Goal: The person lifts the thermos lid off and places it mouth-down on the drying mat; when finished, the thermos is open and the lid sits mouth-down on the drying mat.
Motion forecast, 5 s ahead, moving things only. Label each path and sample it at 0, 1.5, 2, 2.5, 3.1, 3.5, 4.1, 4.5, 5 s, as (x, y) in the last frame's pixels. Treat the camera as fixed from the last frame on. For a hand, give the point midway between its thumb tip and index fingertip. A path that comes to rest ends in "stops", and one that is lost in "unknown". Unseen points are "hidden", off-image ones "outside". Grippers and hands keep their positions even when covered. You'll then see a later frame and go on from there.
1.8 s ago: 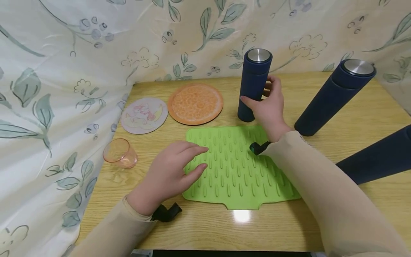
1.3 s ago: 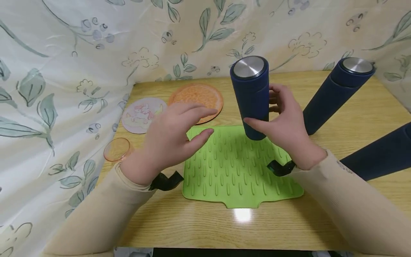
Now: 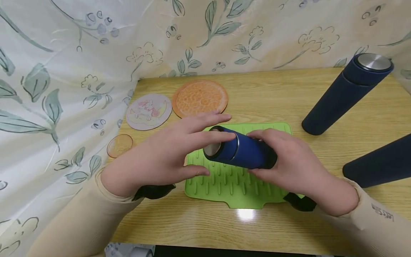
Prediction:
navy thermos body: (252, 152) (251, 152) (253, 153) (252, 150) (277, 110) (280, 88) (262, 92) stops
navy lid with silver top: (220, 144) (217, 146) (224, 146) (220, 142) (209, 132) (209, 142) stops
left hand: (223, 155) (218, 154) (221, 149) (215, 144) (207, 134) (212, 144) stops
right hand: (250, 154) (249, 154) (252, 155) (254, 152) (280, 111) (281, 88) (265, 90) (264, 86) (280, 90)

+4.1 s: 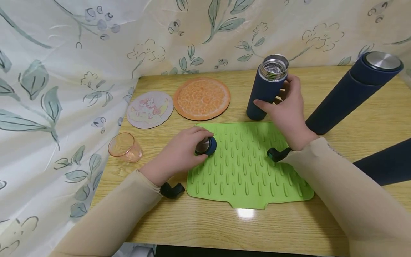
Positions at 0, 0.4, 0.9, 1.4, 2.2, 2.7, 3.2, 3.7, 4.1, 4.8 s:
navy thermos body: (343, 100) (343, 100) (343, 100) (343, 100) (343, 98) (318, 113) (270, 158) (260, 164) (256, 165) (257, 163)
navy lid with silver top: (378, 68) (378, 68) (378, 68) (378, 68) (377, 67) (337, 78) (241, 146) (224, 164) (218, 160) (219, 155)
left hand: (211, 146) (213, 144) (214, 144) (213, 146) (214, 164) (217, 164) (224, 160) (226, 169) (227, 156) (223, 155)
right hand: (269, 87) (268, 83) (286, 87) (343, 103) (346, 96) (318, 112) (267, 157) (259, 166) (254, 167) (254, 165)

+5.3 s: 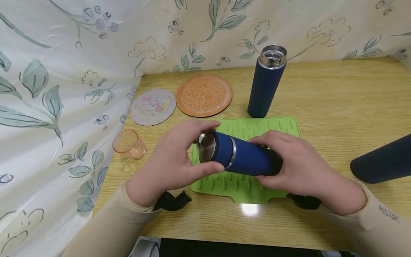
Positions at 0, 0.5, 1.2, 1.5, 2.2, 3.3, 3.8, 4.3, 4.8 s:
navy thermos body: (256, 158) (257, 158) (300, 115) (340, 97) (354, 96) (357, 90) stops
navy lid with silver top: (215, 149) (216, 150) (231, 153) (236, 164) (239, 167) stops
navy thermos body: (387, 161) (387, 161) (387, 161) (387, 161) (387, 161) (387, 161) (387, 161) (353, 147) (339, 142)
left hand: (225, 148) (220, 151) (237, 156) (243, 167) (246, 170) (239, 169) (228, 170) (227, 171) (232, 151)
right hand: (255, 161) (255, 161) (304, 121) (336, 102) (355, 98) (365, 105) unknown

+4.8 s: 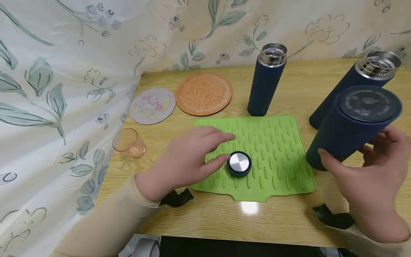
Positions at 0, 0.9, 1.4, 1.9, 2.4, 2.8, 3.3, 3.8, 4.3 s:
navy thermos body: (338, 138) (273, 139) (275, 140) (271, 141) (273, 143) (271, 143) (285, 135) (344, 128) hidden
navy lid with black top: (365, 112) (252, 117) (254, 119) (252, 120) (248, 119) (248, 125) (250, 106) (255, 116) hidden
left hand: (234, 148) (264, 120) (262, 126) (262, 124) (264, 121) (256, 127) (262, 105) (263, 116) unknown
right hand: (350, 136) (274, 140) (275, 140) (271, 141) (269, 143) (270, 144) (291, 140) (351, 131) unknown

